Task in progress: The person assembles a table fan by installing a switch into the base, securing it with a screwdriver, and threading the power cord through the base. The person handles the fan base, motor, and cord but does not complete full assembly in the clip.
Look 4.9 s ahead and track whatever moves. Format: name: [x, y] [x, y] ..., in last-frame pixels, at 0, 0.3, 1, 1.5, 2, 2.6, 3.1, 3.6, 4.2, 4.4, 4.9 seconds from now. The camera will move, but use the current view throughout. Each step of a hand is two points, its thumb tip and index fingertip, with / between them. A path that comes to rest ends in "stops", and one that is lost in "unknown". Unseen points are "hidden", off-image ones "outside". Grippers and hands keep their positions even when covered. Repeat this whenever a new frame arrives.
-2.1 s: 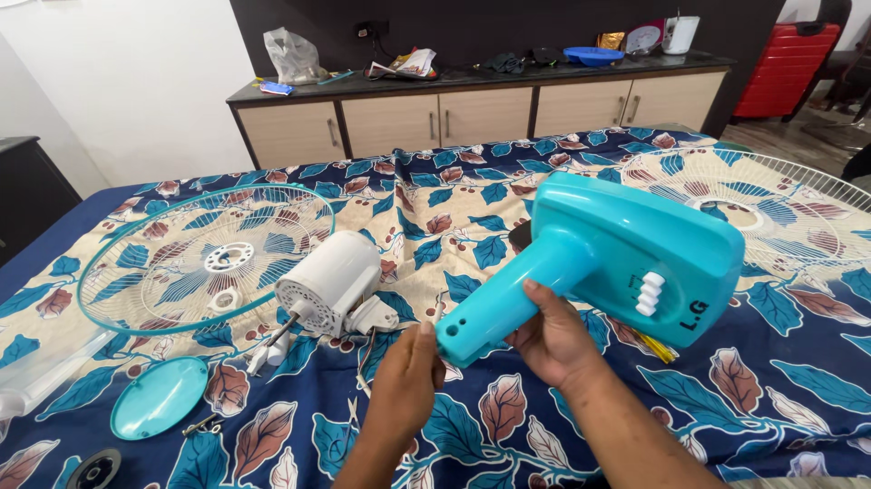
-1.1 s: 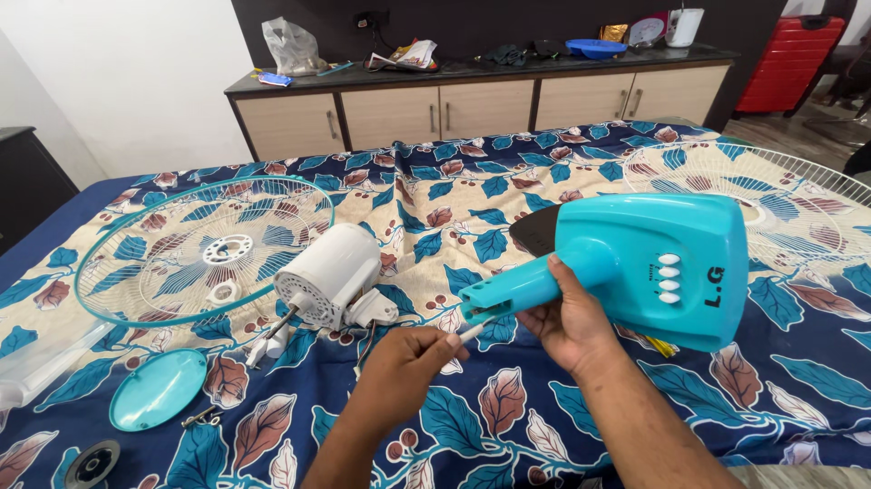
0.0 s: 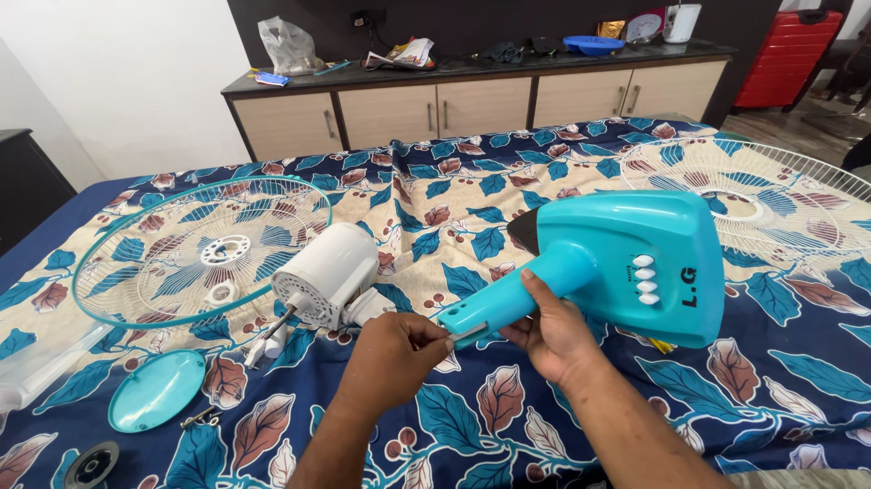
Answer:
turquoise fan base: [599, 269] [598, 270] [600, 271] [597, 273] [612, 273] [608, 286] [585, 292] [551, 288] [539, 285] stops
white power cord: [467, 333] [461, 333] [452, 335] [449, 338] [443, 346] [436, 341] hidden hidden hidden hidden hidden
left hand: [448, 346]/[442, 348] [443, 348]/[435, 353] [457, 348]/[403, 290] [436, 351]/[427, 348] [421, 359]/[431, 347] [432, 357]/[407, 328] [426, 337]/[415, 325] [445, 362]/[425, 314] [428, 349]/[412, 309] [424, 349]/[409, 308] [402, 317]/[332, 296]
right hand: [528, 275]/[513, 281] [520, 277]/[511, 281] [510, 283]/[510, 279] [511, 285]/[508, 281] [522, 276]/[522, 273] [519, 291]/[521, 282] [505, 299]/[509, 285] [480, 308]/[478, 310] [718, 335]/[625, 283] [605, 264]/[603, 248] [562, 308]/[550, 302]

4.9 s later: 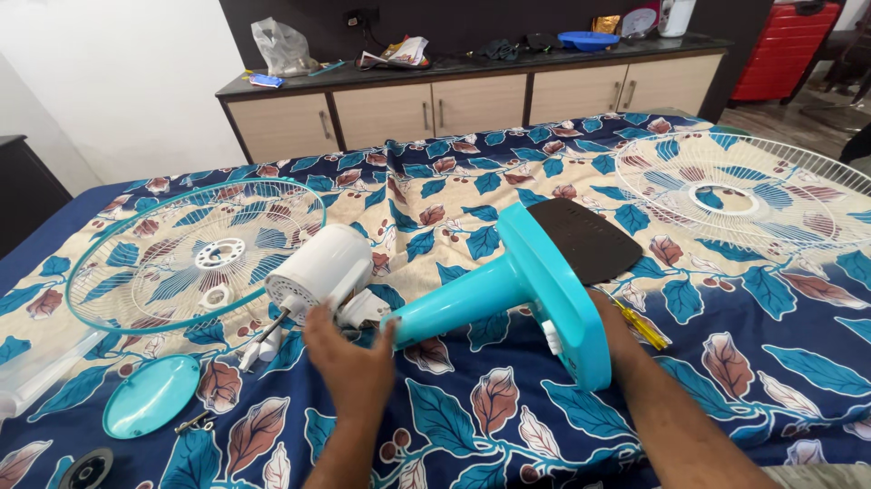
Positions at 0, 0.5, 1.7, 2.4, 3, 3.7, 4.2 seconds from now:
turquoise fan base: [531, 285] [527, 286] [527, 286] [527, 286] [527, 286] [640, 271] [567, 264]
white fan motor: [321, 274] [309, 271] [277, 249] [367, 231] [442, 235] [429, 202] [429, 202]
left hand: [393, 318]/[321, 299] [309, 303]/[254, 318] [270, 315]/[291, 322] [340, 290]/[361, 296] [391, 289]/[411, 306] [449, 322]/[445, 296] [458, 321]/[465, 306]
right hand: [554, 306]/[542, 301] [561, 255]/[548, 236] [316, 306]/[342, 221] [389, 280]/[423, 200] [431, 287]/[476, 210] [455, 321]/[457, 265] [465, 319]/[442, 290]

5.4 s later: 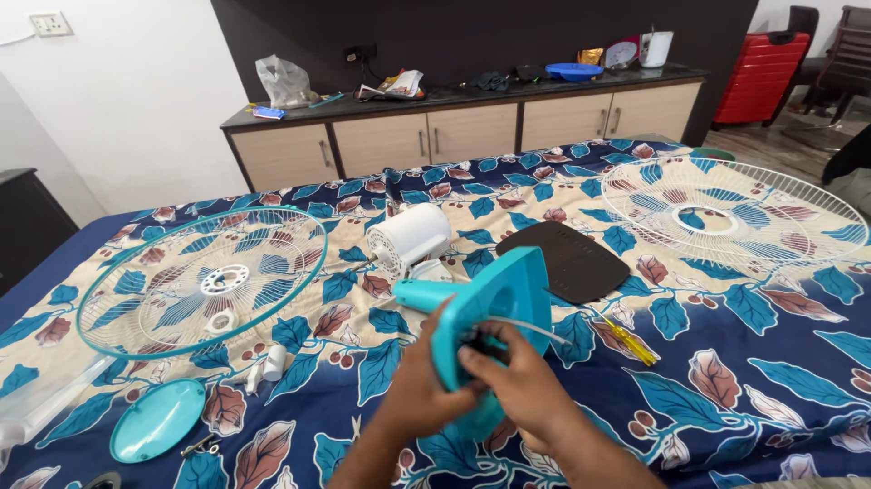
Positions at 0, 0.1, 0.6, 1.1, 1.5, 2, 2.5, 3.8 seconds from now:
turquoise fan base: [483, 326] [472, 345] [527, 414] [527, 414] [527, 414] [527, 414] [527, 414] [453, 343]
white fan motor: [410, 239] [410, 239] [410, 239] [410, 239] [431, 253] [425, 214] [415, 209] [415, 209]
white power cord: [524, 326] [523, 339] [506, 379] [506, 379] hidden hidden hidden [473, 342]
left hand: [479, 389]/[455, 301] [443, 398]/[433, 305] [361, 332]/[366, 323] [332, 303]/[347, 307] [357, 296]/[385, 309] [345, 251]/[375, 258] [367, 276]/[375, 283] [434, 401]/[410, 377]
right hand: [465, 352]/[469, 335] [460, 370]/[459, 344] [605, 247]/[566, 254] [488, 261]/[485, 255] [472, 251]/[476, 224] [471, 212]/[473, 181] [492, 225]/[486, 213] [480, 355]/[487, 343]

